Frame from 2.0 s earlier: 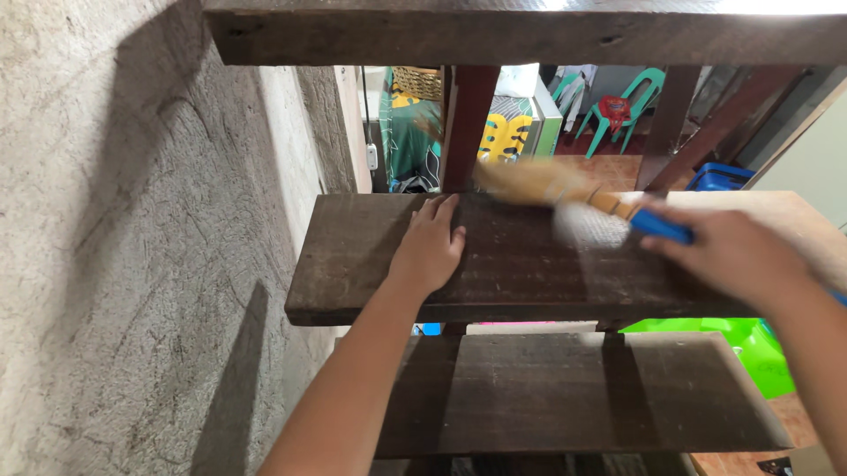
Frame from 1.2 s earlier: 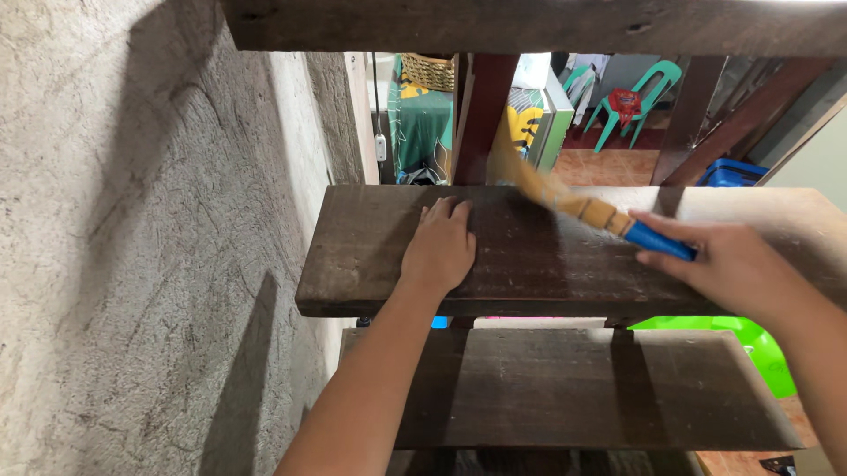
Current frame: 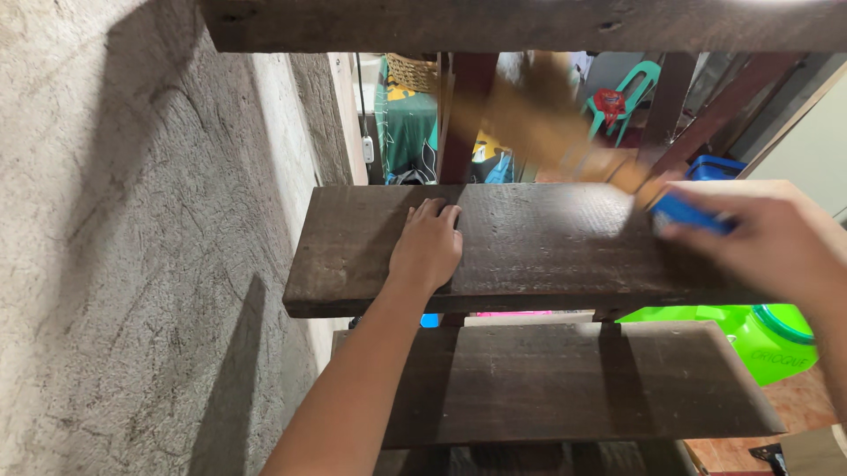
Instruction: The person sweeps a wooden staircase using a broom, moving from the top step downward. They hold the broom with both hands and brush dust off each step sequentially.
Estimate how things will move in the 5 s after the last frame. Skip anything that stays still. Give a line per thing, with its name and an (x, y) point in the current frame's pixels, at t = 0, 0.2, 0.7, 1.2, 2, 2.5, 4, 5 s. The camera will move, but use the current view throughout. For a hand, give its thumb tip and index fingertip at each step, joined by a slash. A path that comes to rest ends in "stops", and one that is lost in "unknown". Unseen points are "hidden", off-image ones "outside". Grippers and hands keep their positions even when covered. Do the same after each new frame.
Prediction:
straw broom with blue handle: (648, 193) (646, 212) (683, 179) (630, 196) (613, 189) (593, 222) (633, 136) (676, 106)
left hand: (457, 231)/(456, 206) (456, 233)/(455, 209) (457, 235)/(459, 212) (457, 235)/(459, 211) (455, 235)/(455, 212) (456, 232)/(452, 204) (477, 226)/(472, 202) (476, 224)/(472, 203)
right hand: (676, 239)/(676, 190) (663, 249)/(662, 204) (683, 231)/(691, 183) (643, 241)/(649, 197) (625, 234)/(632, 185) (616, 254)/(620, 213) (688, 153)/(684, 112) (730, 99)/(697, 69)

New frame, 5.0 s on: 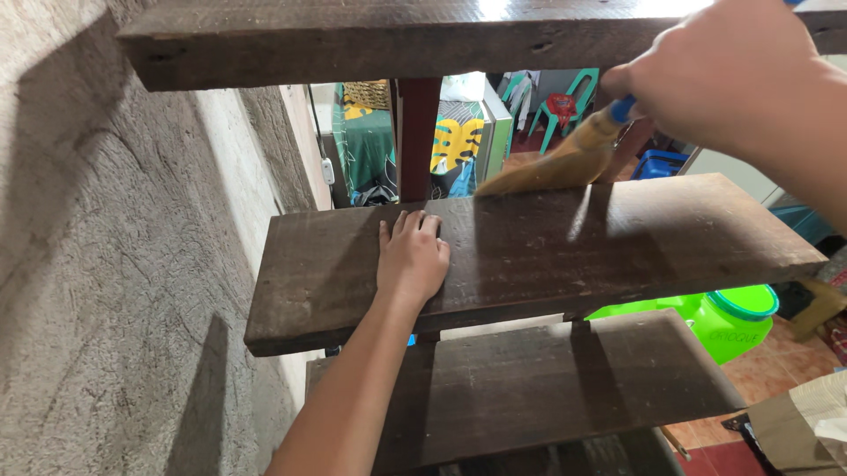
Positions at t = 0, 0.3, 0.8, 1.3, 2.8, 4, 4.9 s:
straw broom with blue handle: (607, 120) (595, 142) (598, 146) (579, 144) (601, 106) (643, 157) (631, 191)
left hand: (440, 241)/(434, 221) (441, 241)/(435, 220) (492, 202)/(474, 167) (563, 173)/(560, 137) (445, 186)/(458, 165) (467, 215)/(469, 199) (503, 218)/(489, 203)
right hand: (653, 113)/(622, 87) (639, 129)/(628, 117) (642, 137)/(639, 125) (689, 172)/(742, 153) (629, 58)/(652, 72) (638, 152)/(677, 157) (627, 230)/(629, 214)

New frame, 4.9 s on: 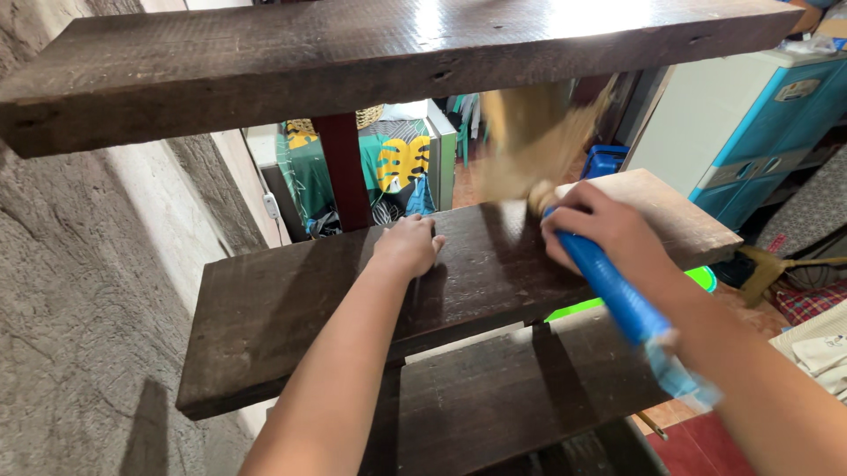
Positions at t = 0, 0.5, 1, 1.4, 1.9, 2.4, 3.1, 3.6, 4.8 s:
straw broom with blue handle: (547, 205) (563, 205) (618, 190) (783, 151) (653, 184) (689, 175) (689, 165) (698, 156) (629, 92)
left hand: (444, 239)/(429, 225) (469, 224)/(459, 183) (481, 224)/(477, 177) (501, 223)/(501, 175) (517, 231)/(518, 181) (504, 230)/(508, 186) (491, 233)/(496, 190) (488, 226)/(488, 192) (493, 225)/(482, 213)
right hand: (549, 241)/(548, 227) (569, 228)/(576, 215) (663, 185)/(674, 188) outside/(837, 160) (703, 198)/(699, 189) (746, 168)/(737, 174) (747, 158)/(744, 162) (762, 151)/(786, 151) (698, 85)/(693, 56)

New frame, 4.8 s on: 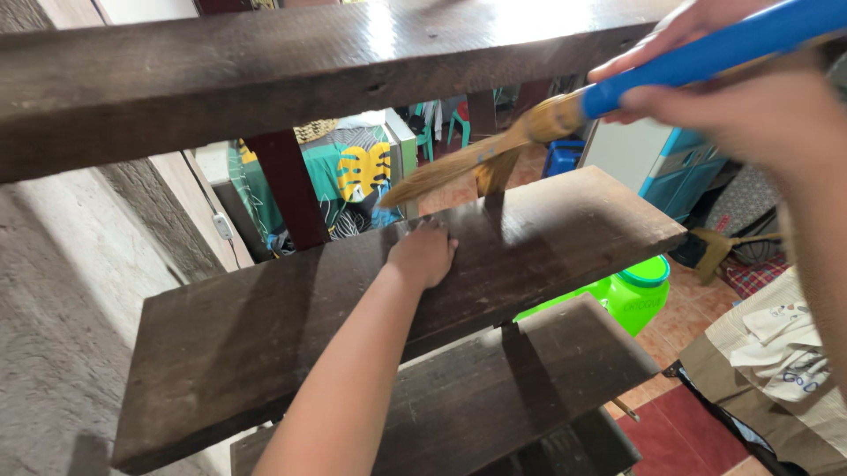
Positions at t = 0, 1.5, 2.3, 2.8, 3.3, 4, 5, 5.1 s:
straw broom with blue handle: (572, 108) (506, 152) (243, 265) (180, 232) (462, 198) (725, 143) (626, 117) (637, 117)
left hand: (455, 238)/(444, 226) (428, 247)/(429, 246) (177, 285)/(212, 279) (58, 296)/(40, 280) (313, 281)/(295, 261) (414, 258)/(399, 241) (443, 256)/(428, 226) (451, 256)/(434, 226)
right hand: (634, 102)/(628, 74) (511, 132)/(521, 116) (246, 191)/(263, 204) (208, 173)/(212, 179) (466, 157)/(485, 155) (699, 116)/(724, 94) (650, 75)/(668, 81) (638, 84)/(668, 80)

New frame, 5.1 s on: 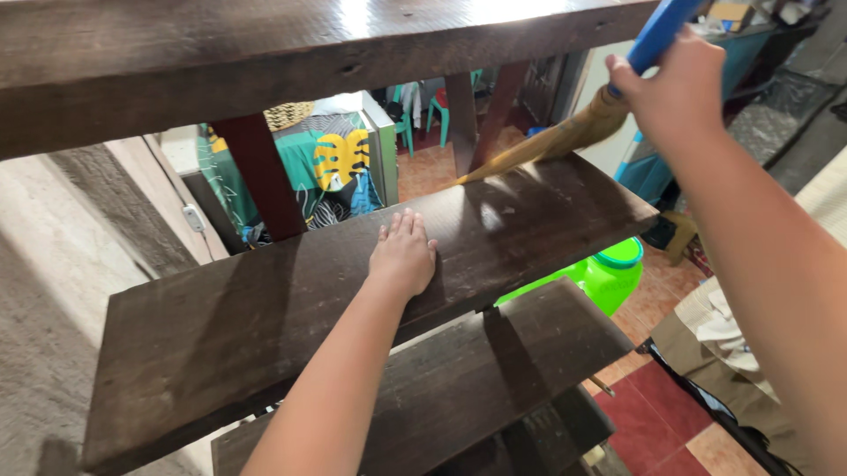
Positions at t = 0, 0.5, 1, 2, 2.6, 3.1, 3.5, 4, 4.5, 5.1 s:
straw broom with blue handle: (614, 95) (594, 83) (595, 72) (581, 88) (609, 85) (587, 110) (569, 137) (504, 92) (538, 94) (533, 109)
left hand: (434, 243)/(415, 214) (446, 241)/(428, 209) (445, 241)/(430, 210) (465, 232)/(454, 201) (465, 234)/(453, 204) (479, 226)/(464, 176) (570, 170)/(555, 128) (536, 86)/(523, 94) (567, 90)/(549, 93) (563, 106)/(541, 107)
right hand: (614, 61)/(643, 57) (588, 59)/(612, 37) (614, 39)/(619, 32) (586, 53)/(592, 57) (587, 71)/(611, 48) (601, 60)/(607, 69) (581, 105)/(582, 103) (521, 238)/(527, 207) (529, 237)/(530, 208) (528, 237)/(528, 208)

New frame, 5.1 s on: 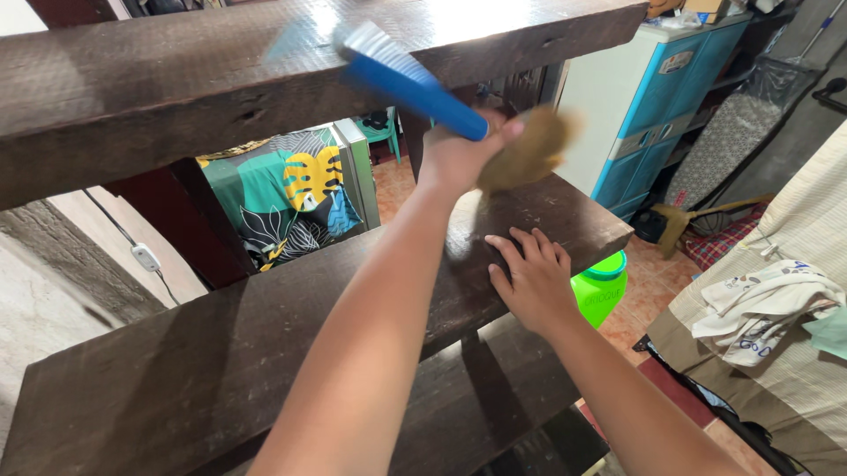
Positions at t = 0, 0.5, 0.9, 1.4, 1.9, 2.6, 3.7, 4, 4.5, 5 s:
straw broom with blue handle: (487, 132) (498, 149) (511, 163) (551, 141) (551, 136) (576, 136) (568, 151) (560, 161) (576, 149) (570, 160)
left hand: (518, 130)/(497, 129) (525, 148)/(506, 149) (541, 158)/(506, 133) (516, 176)/(516, 141) (474, 238)/(461, 211) (483, 237)/(460, 206) (464, 218)/(470, 204) (464, 219)/(470, 207) stops
right hand: (493, 269)/(492, 237) (501, 276)/(498, 243) (530, 185)/(567, 111) (553, 118)/(559, 117) (558, 111)/(570, 109) (578, 113)/(589, 118) (570, 136)/(572, 134) (566, 144)/(568, 145) (573, 122)/(581, 125) (569, 154)/(572, 152)

